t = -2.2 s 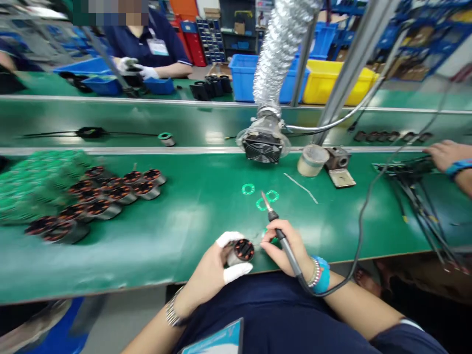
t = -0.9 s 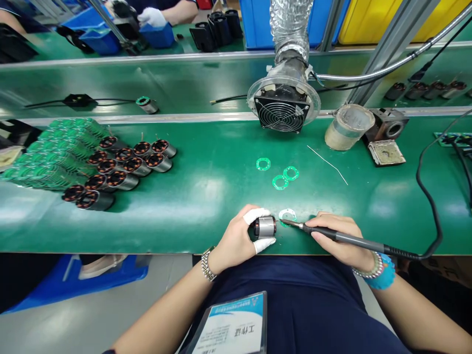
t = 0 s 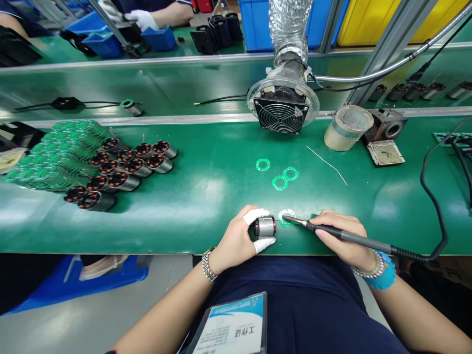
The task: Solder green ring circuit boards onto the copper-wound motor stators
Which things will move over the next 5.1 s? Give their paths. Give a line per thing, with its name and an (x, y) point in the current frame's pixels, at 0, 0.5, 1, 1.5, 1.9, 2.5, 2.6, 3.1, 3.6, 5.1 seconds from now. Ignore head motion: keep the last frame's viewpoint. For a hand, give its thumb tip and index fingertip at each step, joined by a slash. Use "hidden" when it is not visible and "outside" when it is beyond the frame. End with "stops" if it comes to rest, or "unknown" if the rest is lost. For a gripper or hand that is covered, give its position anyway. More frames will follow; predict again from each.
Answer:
soldering iron: (339, 234) (384, 189) (329, 215) (311, 221) (292, 222) (281, 225) (281, 224) (286, 221) (287, 217) (280, 224)
green ring circuit board: (287, 217) (287, 217) (287, 217) (284, 216) (273, 215) (266, 218) stops
left hand: (273, 239)/(271, 216) (272, 239)/(272, 218) (276, 233)/(273, 205) (273, 233)/(264, 208) (271, 231)/(263, 209) (265, 231)/(257, 211) (265, 231)/(257, 210) (267, 232)/(256, 208) (266, 239)/(262, 212) (251, 226)/(257, 224)
right hand: (317, 230)/(311, 225) (356, 176)/(354, 165) (319, 209)/(306, 203) (281, 229)/(284, 206) (266, 230)/(267, 206) (258, 233)/(256, 210) (259, 233)/(256, 208) (264, 233)/(263, 209) (266, 233)/(263, 210) (263, 232)/(257, 210)

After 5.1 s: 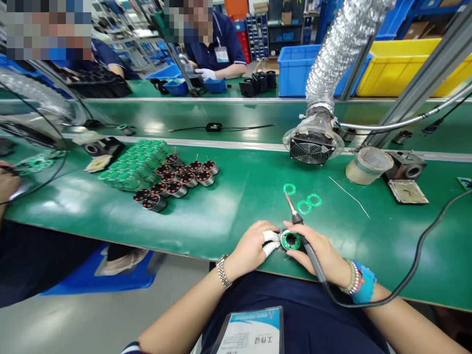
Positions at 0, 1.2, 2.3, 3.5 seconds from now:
soldering iron: (308, 246) (299, 243) (339, 264) (401, 195)
left hand: (279, 244)/(284, 243) (288, 235)/(287, 236) (283, 239)/(280, 241) (280, 231)/(276, 233)
right hand: (291, 251)/(288, 230) (287, 236)/(278, 227) (318, 256)/(307, 250) (383, 181)/(386, 170)

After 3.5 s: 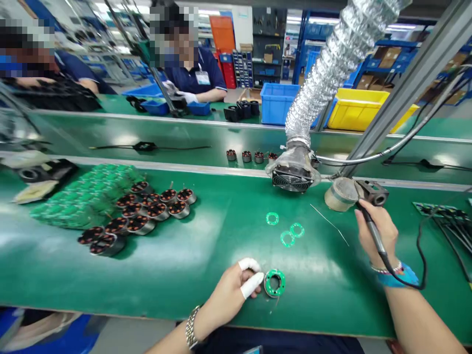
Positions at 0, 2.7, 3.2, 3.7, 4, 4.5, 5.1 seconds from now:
soldering iron: (372, 227) hidden hidden (343, 237) (306, 277) (298, 292) (298, 298)
copper-wound motor stator: (272, 285) hidden hidden (273, 273) (273, 273) (277, 280) (277, 281)
green ring circuit board: (275, 282) hidden hidden (275, 271) (275, 271) (278, 279) (278, 281)
copper-wound motor stator: (272, 158) (272, 158) (268, 158) (203, 191) (201, 197) stops
left hand: (262, 272)/(259, 273) (254, 162)/(257, 153) (270, 159)/(267, 157) (204, 193)/(204, 189) (224, 243)/(229, 234) (270, 288)/(270, 285) (271, 288)/(270, 288)

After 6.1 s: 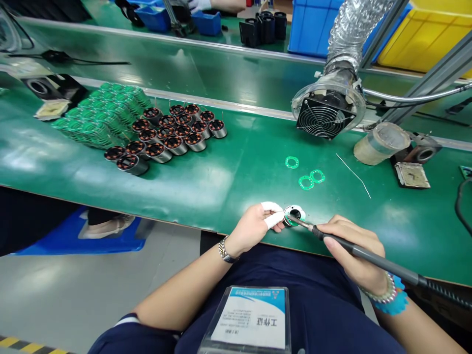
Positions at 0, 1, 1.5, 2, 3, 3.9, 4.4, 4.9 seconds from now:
soldering iron: (353, 248) (322, 235) (316, 232) (346, 247) (337, 233) (321, 231) stops
left hand: (288, 215)/(286, 220) (291, 222)/(289, 222) (294, 224)/(291, 224) (290, 223)/(287, 223) (289, 224)/(286, 224) (279, 228)/(284, 220) (284, 225)/(284, 224) (288, 222)/(284, 230)
right hand: (326, 239)/(317, 231) (299, 228)/(302, 211) (299, 220)/(292, 217) (323, 238)/(317, 228) (314, 231)/(314, 214) (299, 229)/(301, 213) stops

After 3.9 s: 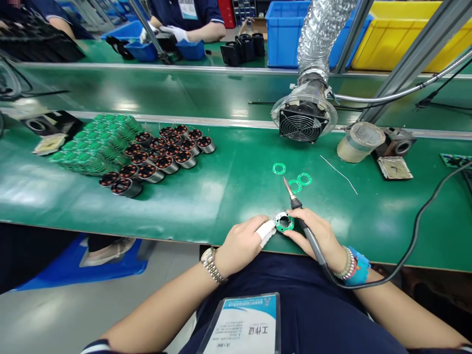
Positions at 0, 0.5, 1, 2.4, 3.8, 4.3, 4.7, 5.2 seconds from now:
left hand: (269, 233)/(274, 225) (274, 230)/(274, 229) (277, 226)/(274, 235) (271, 229)/(271, 227) (274, 226)/(270, 232) (282, 223)/(275, 228) (279, 218)/(275, 222) (275, 227)/(272, 231)

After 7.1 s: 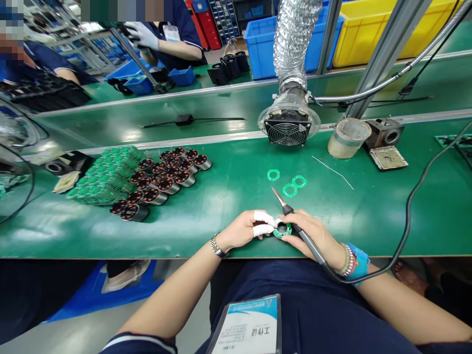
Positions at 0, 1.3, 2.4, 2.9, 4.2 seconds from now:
soldering iron: (304, 236) (351, 172) (319, 217) (316, 228) (343, 246)
copper-wound motor stator: (282, 231) (243, 111) (204, 128) stops
green ring circuit board: (282, 229) (244, 107) (201, 124) stops
green ring circuit board: (299, 181) (299, 181) (301, 215) (298, 216) (287, 225)
copper-wound motor stator: (202, 162) (202, 162) (204, 161) (258, 223) (261, 236)
left hand: (275, 229)/(275, 229) (251, 126)/(242, 120) (212, 163)/(208, 160) (258, 237)/(253, 208) (267, 246)/(267, 225)
right hand: (285, 237)/(281, 222) (335, 164)/(336, 159) (306, 220)/(303, 206) (305, 227)/(294, 220) (318, 240)/(311, 229)

